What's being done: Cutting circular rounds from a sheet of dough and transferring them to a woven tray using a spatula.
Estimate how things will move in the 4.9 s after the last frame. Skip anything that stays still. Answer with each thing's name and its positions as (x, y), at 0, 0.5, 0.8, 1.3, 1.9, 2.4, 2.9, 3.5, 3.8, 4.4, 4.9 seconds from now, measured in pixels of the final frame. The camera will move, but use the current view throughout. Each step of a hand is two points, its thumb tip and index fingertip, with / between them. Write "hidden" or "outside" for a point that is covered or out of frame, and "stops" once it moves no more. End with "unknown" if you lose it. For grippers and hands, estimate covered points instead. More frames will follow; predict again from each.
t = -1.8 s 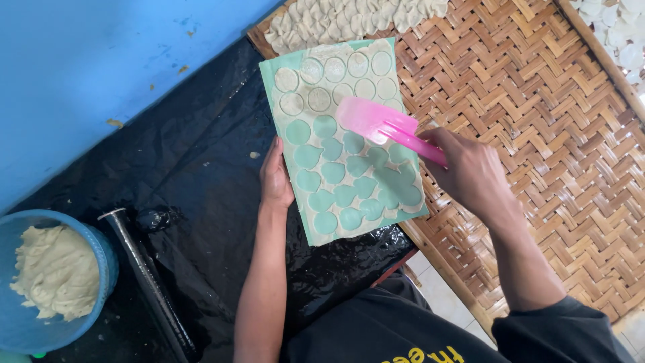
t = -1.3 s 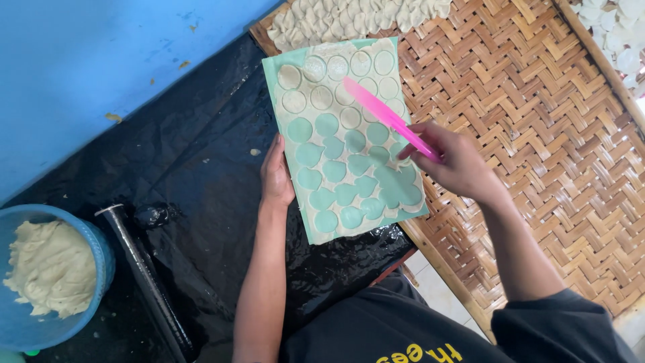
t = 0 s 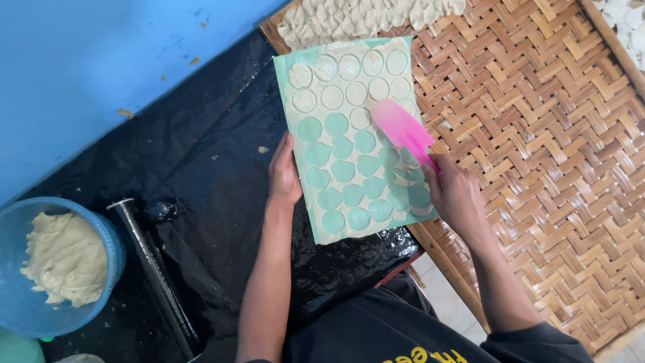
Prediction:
pink spatula: (405, 131) (404, 133) (402, 135) (411, 118) outside outside (452, 50) (425, 120) (425, 122) (416, 125) (427, 110)
pale dough round: (360, 118) (360, 118) (360, 118) (380, 101) outside outside outside hidden hidden hidden hidden
pale dough round: (384, 112) (384, 112) (384, 112) (384, 112) (384, 112) (384, 112) (384, 112) (384, 112) (384, 112) (383, 111) (398, 93)
right hand: (424, 169)/(430, 162) (424, 165)/(424, 155) (424, 162)/(424, 156) (436, 149)/(427, 151) (510, 12)/(500, 33) (512, 4)/(508, 19) (465, 86)/(470, 75) (443, 154)/(448, 139) (443, 155)/(446, 146) (441, 155)/(441, 146) (453, 144)/(442, 142)

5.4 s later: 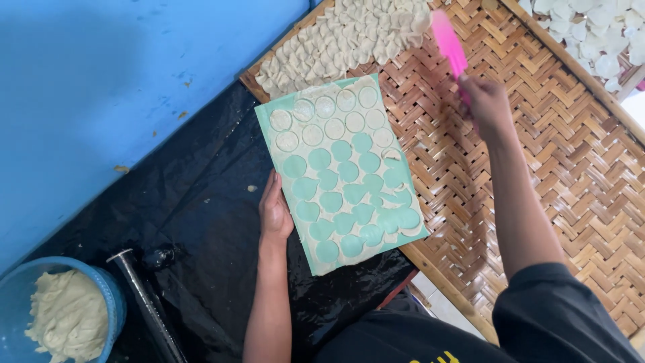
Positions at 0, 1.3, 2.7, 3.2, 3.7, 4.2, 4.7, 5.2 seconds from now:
pink spatula: (450, 46) (476, 6) (393, 132) (392, 131) (421, 96) outside outside (478, 4)
pale dough round: (355, 122) (355, 122) (355, 122) (355, 122) (393, 73) outside hidden hidden
right hand: (461, 79)/(450, 85) (484, 33)/(487, 21) (411, 158)/(416, 148) (413, 157)/(417, 148) (438, 128)/(430, 125) (477, 21)/(471, 27) (473, 19)/(473, 26) (484, 34)/(487, 29)

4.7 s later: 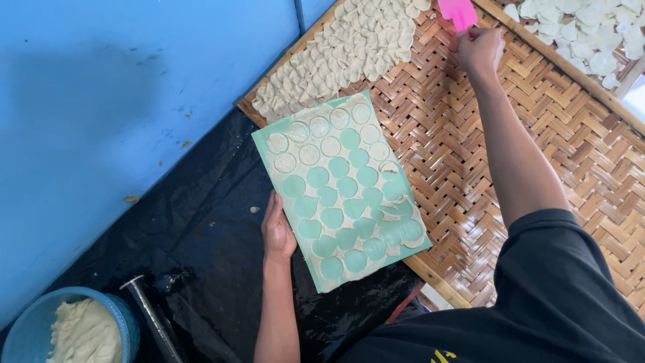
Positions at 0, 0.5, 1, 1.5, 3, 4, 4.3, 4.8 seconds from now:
pink spatula: (460, 11) (465, 16) (375, 148) (372, 148) (459, 7) outside (416, 78) (411, 145)
pale dough round: (331, 147) (331, 147) (331, 147) (331, 147) outside outside hidden hidden
right hand: (462, 31)/(463, 37) (473, 45)/(476, 39) (400, 176)/(401, 162) (395, 174)/(396, 162) (462, 33)/(461, 39) (480, 36)/(482, 13) (433, 110)/(433, 99) (427, 175)/(431, 161)

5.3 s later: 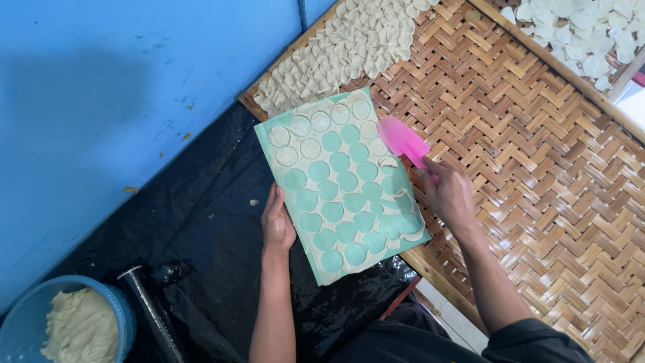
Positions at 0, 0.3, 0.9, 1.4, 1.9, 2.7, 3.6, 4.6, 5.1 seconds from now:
pink spatula: (406, 141) (402, 141) (409, 120) (446, 44) (446, 27) (427, 76) (378, 125) (371, 127) (411, 87)
pale dough round: (369, 129) (373, 127) (385, 98) (424, 21) (423, 5) (418, 12) hidden hidden hidden
pale dough round: (341, 114) (341, 114) (341, 114) (341, 114) (341, 114) (341, 114) (341, 114) (338, 111) (391, 65)
right hand: (422, 171)/(424, 158) (420, 172)/(423, 162) (429, 154)/(421, 147) (453, 73)/(452, 68) (449, 52)/(449, 50) (442, 110)/(444, 96) (396, 157)/(397, 143) (393, 160)/(390, 149) (424, 124)/(420, 114)

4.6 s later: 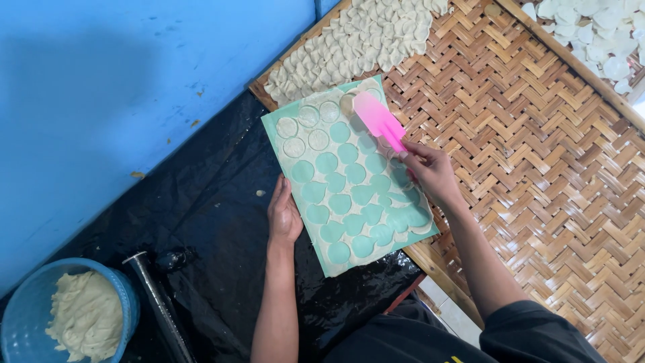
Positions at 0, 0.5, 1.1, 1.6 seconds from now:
pink spatula: (381, 122) (424, 82) (459, 24) (463, 39)
pale dough round: (349, 104) (405, 58) (434, 4) (436, 8)
right hand: (402, 156)/(400, 145) (436, 120)/(431, 110) (461, 53)/(456, 52) (470, 68)/(473, 58)

